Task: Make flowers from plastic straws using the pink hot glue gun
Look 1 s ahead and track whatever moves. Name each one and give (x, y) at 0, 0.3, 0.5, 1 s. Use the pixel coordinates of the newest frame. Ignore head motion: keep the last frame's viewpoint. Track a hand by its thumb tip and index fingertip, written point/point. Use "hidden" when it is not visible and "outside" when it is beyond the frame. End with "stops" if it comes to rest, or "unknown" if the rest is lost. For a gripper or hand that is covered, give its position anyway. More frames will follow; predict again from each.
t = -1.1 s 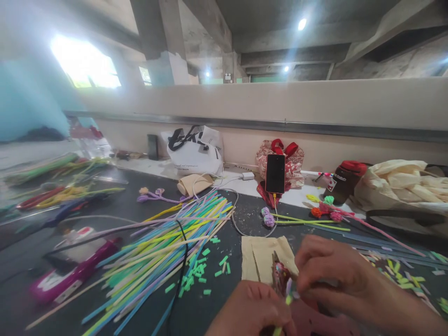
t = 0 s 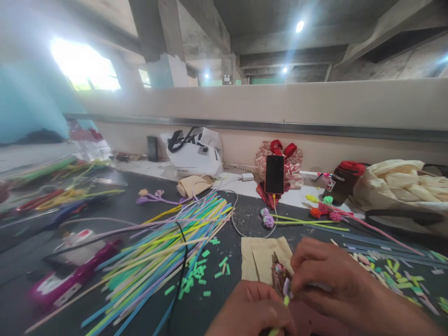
straw flower with yellow-green stem: (286, 300) (286, 297) (284, 293) (282, 288)
left hand: (284, 322)/(286, 331) (284, 316)/(289, 329) (283, 308)/(287, 324) (282, 301)/(284, 317)
right hand: (298, 288)/(299, 302) (297, 285)/(295, 299) (298, 283)/(293, 291) (300, 277)/(292, 285)

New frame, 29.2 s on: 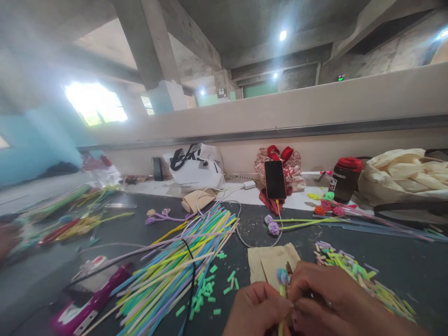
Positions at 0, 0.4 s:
left hand: (286, 300)/(277, 315) (281, 295)/(288, 318)
right hand: (302, 302)/(301, 319) (304, 273)/(305, 286)

